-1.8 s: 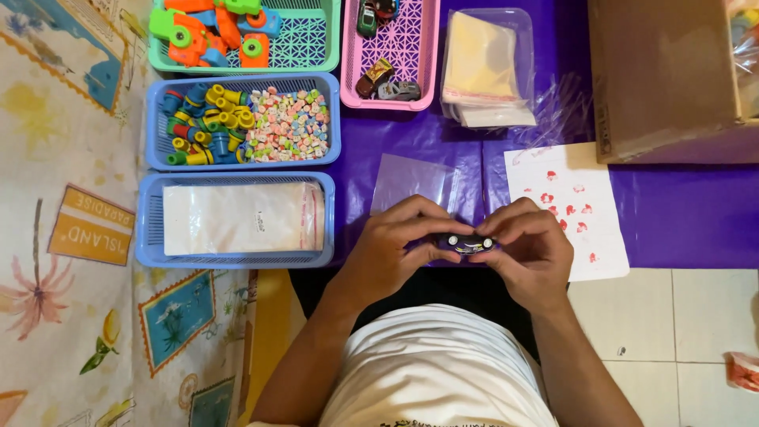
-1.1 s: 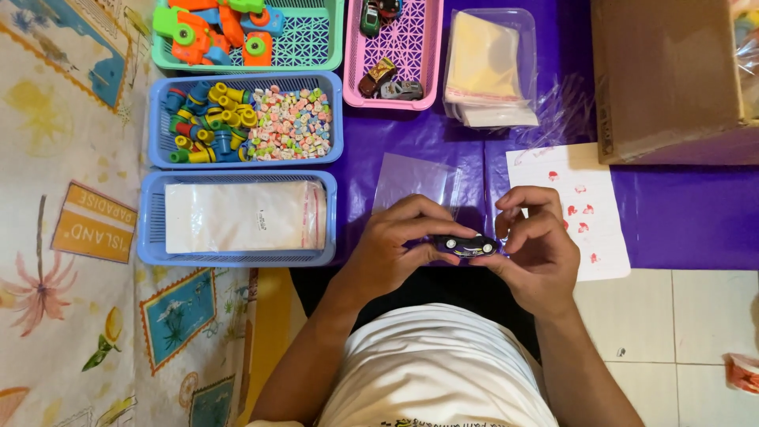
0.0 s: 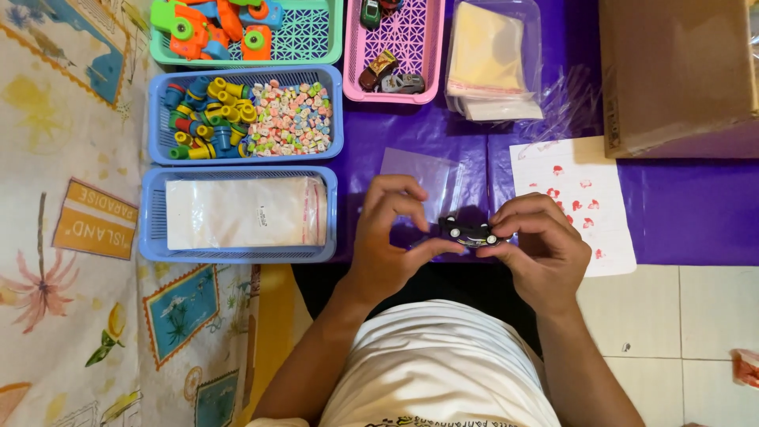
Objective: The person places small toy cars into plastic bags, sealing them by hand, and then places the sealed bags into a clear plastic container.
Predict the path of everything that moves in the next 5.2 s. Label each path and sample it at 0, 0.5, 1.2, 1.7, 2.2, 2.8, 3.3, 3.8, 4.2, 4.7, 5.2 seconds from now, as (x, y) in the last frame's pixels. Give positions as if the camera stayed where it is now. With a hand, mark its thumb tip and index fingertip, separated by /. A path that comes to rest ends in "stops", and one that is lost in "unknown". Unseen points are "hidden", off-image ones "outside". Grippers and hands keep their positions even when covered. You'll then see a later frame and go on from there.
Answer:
dark purple toy car: (470, 234) (474, 237) (491, 171) (403, 150) (406, 149) (437, 183) (430, 224) (434, 235) (452, 246) (452, 248) (468, 251)
left hand: (462, 245)/(423, 223) (459, 246)/(457, 225) (434, 206)/(442, 176) (402, 226)/(403, 207) (413, 221)/(407, 200) (416, 224)/(409, 185) (430, 227)/(424, 210) (431, 235)/(426, 225) (442, 244)/(441, 237) (440, 242)/(442, 236) (453, 247)/(458, 245)
right hand: (479, 248)/(497, 231) (477, 242)/(495, 227) (503, 173)/(523, 134) (404, 165)/(393, 131) (406, 153)/(409, 153) (441, 182)/(440, 164) (451, 222)/(448, 194) (438, 247)/(456, 230) (437, 269)/(468, 240) (467, 261)/(471, 244) (451, 271)/(477, 248)

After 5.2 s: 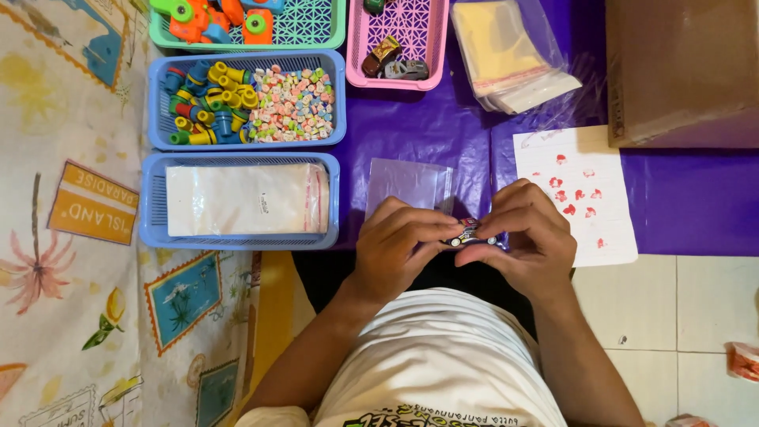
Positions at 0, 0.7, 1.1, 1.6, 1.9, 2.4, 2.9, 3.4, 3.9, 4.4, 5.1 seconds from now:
dark purple toy car: (471, 236) (462, 233) (472, 236) (473, 239) (466, 230) (468, 227) (469, 236) (474, 251) (442, 213) (440, 204) (450, 220)
left hand: (457, 231)/(462, 229) (450, 232)/(455, 223) (454, 233)/(462, 233) (456, 236)/(462, 231) (458, 229)/(449, 202) (470, 234)/(470, 215) (462, 236)/(459, 217) (465, 256)/(437, 236) (449, 223)/(416, 190) (439, 214)/(440, 188) (435, 211)/(441, 201)
right hand: (454, 256)/(480, 233) (474, 247)/(480, 226) (466, 252)/(488, 228) (459, 269)/(487, 218) (473, 243)/(482, 216) (477, 237)/(493, 218) (481, 244)/(469, 218) (485, 267)/(463, 208) (453, 227)/(449, 210) (445, 216)/(448, 183) (474, 218)/(457, 198)

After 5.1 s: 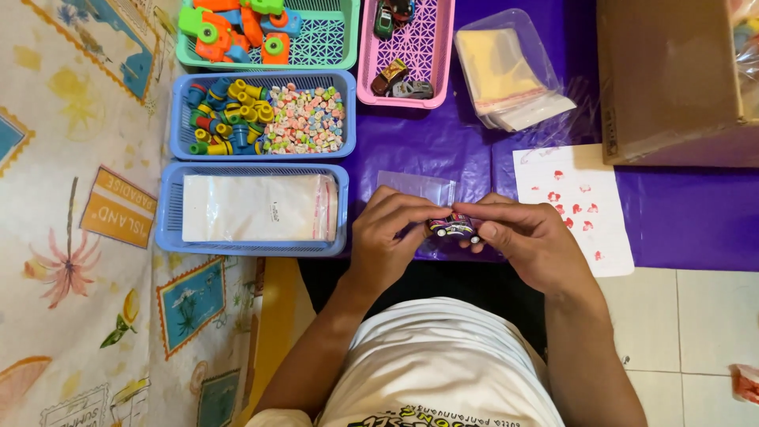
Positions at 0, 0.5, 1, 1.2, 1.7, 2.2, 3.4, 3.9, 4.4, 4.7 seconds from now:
dark purple toy car: (455, 228) (467, 225) (475, 228) (472, 231) (468, 221) (462, 227) (470, 228) (472, 221) stops
left hand: (442, 219)/(447, 209) (452, 220)/(462, 215) (455, 226)/(468, 222) (457, 234)/(461, 229) (465, 234)/(466, 206) (453, 217)/(461, 209) (460, 220)/(452, 203) (462, 222)/(456, 204) (459, 224)/(456, 211) (457, 223)/(452, 211)
right hand: (479, 226)/(462, 208) (472, 230)/(475, 209) (465, 237)/(463, 204) (468, 233)/(468, 210) (466, 235)/(478, 194) (477, 230)/(480, 214) (477, 236)/(480, 210) (481, 227)/(481, 205) (487, 224)/(472, 205) (492, 223)/(481, 208)

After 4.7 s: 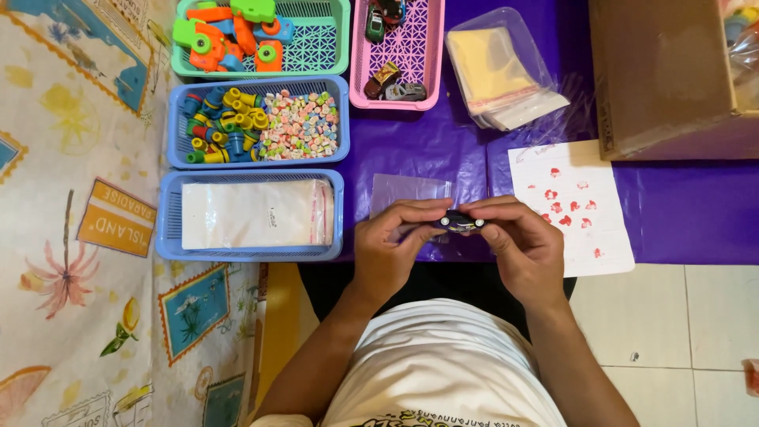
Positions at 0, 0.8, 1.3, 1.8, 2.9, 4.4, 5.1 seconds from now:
dark purple toy car: (459, 222) (461, 225) (463, 224) (461, 222) (458, 223) (458, 233) (456, 241)
left hand: (449, 223)/(444, 211) (458, 250)/(453, 211) (459, 239)/(459, 208) (449, 229)/(452, 204) (450, 229)/(440, 205) (447, 239)/(459, 222) (455, 261)/(448, 194)
right hand: (484, 222)/(474, 208) (455, 239)/(470, 201) (457, 237)/(472, 202) (474, 228)/(468, 205) (467, 232)/(479, 216) (466, 239)/(471, 218) (468, 247)/(478, 231)

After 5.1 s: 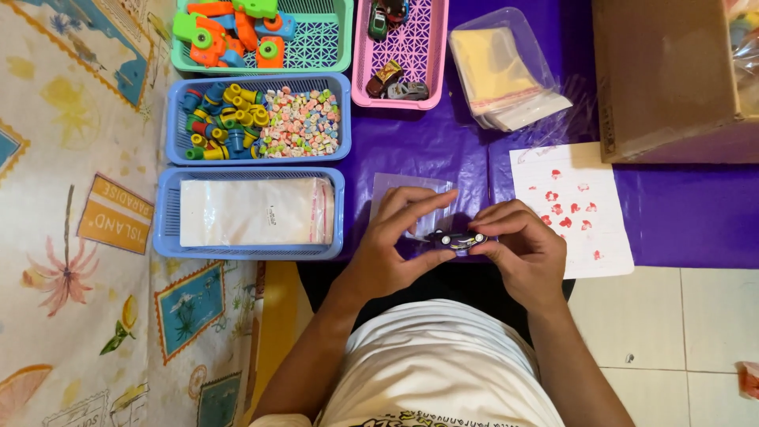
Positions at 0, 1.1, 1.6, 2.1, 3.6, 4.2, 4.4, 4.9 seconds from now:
dark purple toy car: (459, 240) (473, 230) (473, 236) (470, 239) (461, 241) (464, 231) (464, 227) (465, 233)
left hand: (458, 260)/(453, 193) (463, 250)/(450, 204) (457, 243)/(459, 220) (458, 256)/(466, 216) (467, 253)/(452, 230) (453, 234)/(450, 222) (447, 227)/(444, 219) (450, 227)/(449, 220)
right hand: (471, 247)/(481, 230) (484, 238)/(497, 225) (483, 239)/(493, 227) (479, 244)/(489, 231) (460, 244)/(473, 231) (463, 234)/(480, 222) (465, 241)/(480, 206) (456, 248)/(480, 222)

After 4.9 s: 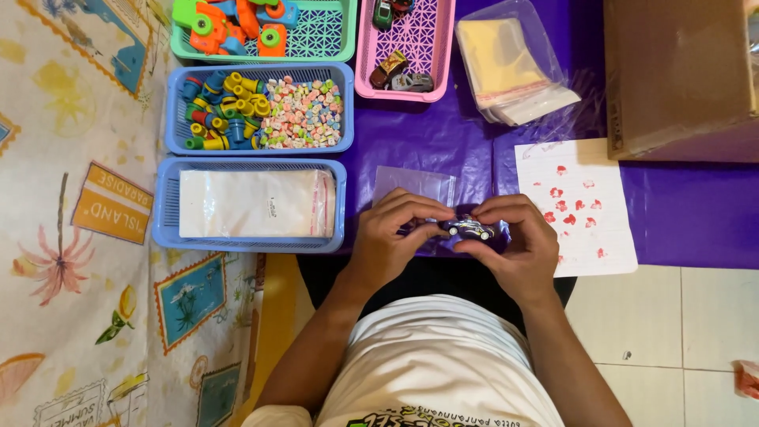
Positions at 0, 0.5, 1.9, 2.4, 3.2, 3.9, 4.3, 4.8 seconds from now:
dark purple toy car: (467, 229) (455, 220) (469, 209) (474, 217) (463, 206) (476, 198) (455, 211) (446, 208)
left hand: (452, 223)/(452, 215) (443, 220)/(439, 210) (454, 229)/(448, 213) (458, 227)/(449, 179) (440, 209)/(445, 193) (432, 214)/(428, 204) (436, 209)/(437, 199) (439, 209)/(445, 200)
right hand: (457, 244)/(482, 218) (484, 228)/(469, 212) (488, 211)/(497, 188) (489, 218)/(480, 192) (472, 217)/(483, 197) (481, 208)/(487, 189) (461, 223)/(466, 208) (461, 217)/(460, 205)

